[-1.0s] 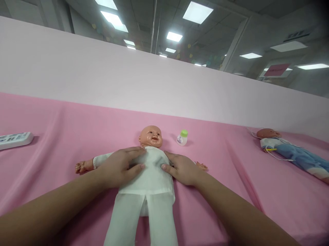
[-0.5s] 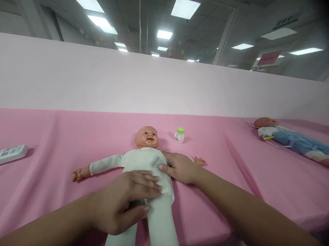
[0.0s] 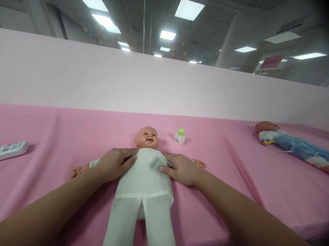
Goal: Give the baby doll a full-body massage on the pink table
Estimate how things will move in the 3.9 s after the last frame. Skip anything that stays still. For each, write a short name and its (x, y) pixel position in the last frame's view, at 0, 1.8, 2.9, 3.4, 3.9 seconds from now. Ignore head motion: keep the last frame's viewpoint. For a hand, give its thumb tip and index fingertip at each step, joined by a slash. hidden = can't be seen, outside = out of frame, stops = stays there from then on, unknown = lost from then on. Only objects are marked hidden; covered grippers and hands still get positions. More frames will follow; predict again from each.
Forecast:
right hand: (160, 169)/(156, 158) (187, 159)/(185, 149) (185, 145)/(183, 149) (187, 149)/(185, 148) (185, 145)/(184, 148)

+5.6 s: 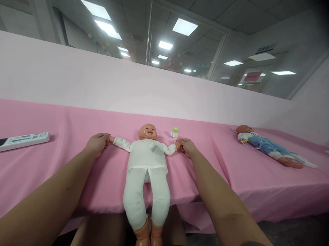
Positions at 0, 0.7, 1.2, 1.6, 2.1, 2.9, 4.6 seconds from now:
left hand: (111, 138)/(110, 137) (112, 136)/(109, 138) (110, 139)/(111, 136) (111, 134)/(108, 138) (114, 140)/(112, 136) (111, 138)/(111, 135) (128, 137)/(126, 139)
right hand: (176, 140)/(178, 143) (176, 143)/(177, 145) (177, 144)/(176, 143) (176, 144)/(178, 145) (179, 144)/(178, 143) (178, 143)/(179, 143) (173, 139)/(172, 135)

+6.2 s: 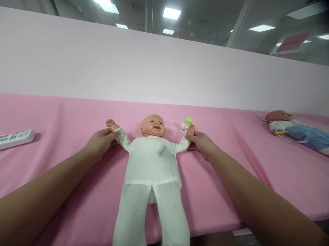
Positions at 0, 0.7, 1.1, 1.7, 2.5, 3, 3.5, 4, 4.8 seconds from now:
left hand: (121, 132)/(121, 136) (137, 155)/(148, 150) (124, 136)/(123, 140) (134, 151)/(140, 140) (125, 135)/(123, 138) (131, 144)/(133, 138) (136, 154)/(144, 144) (124, 135)/(124, 138) (134, 149)/(143, 141)
right hand: (185, 137)/(185, 137) (173, 158)/(159, 155) (186, 134)/(186, 134) (175, 152)/(171, 140) (183, 136)/(183, 137) (176, 147)/(175, 137) (175, 154)/(169, 151) (184, 138)/(186, 132) (175, 156)/(163, 149)

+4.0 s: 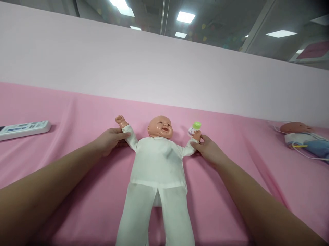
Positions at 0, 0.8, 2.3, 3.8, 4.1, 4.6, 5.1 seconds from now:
baby doll in white outfit: (158, 174) (158, 174) (158, 175) (155, 169) (161, 178) (163, 179) (168, 177)
left hand: (133, 133)/(132, 136) (142, 147)/(150, 141) (142, 148)/(152, 141) unknown
right hand: (192, 141)/(194, 136) (182, 159)/(171, 151) (175, 171)/(170, 159) (198, 146)/(194, 137) (197, 147)/(197, 143) (197, 144)/(195, 141) (184, 153)/(180, 138)

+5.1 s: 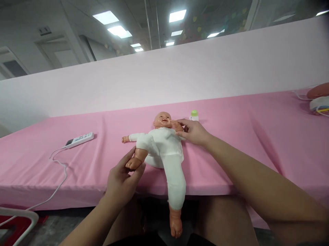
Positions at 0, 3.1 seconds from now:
right hand: (177, 133)/(173, 124) (171, 136)/(167, 128)

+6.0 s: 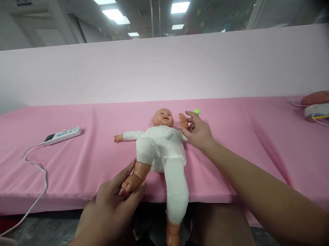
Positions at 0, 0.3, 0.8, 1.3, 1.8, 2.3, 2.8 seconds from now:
left hand: (139, 183)/(137, 161) (154, 168)/(150, 149) (137, 200)/(135, 173) (126, 211)/(126, 189) (145, 165)/(146, 151) unknown
right hand: (180, 128)/(184, 113) (169, 137)/(165, 133) (188, 120)/(192, 117) (192, 121)/(199, 114) (170, 139)/(164, 135) (188, 121)/(192, 117) (194, 121)/(198, 116)

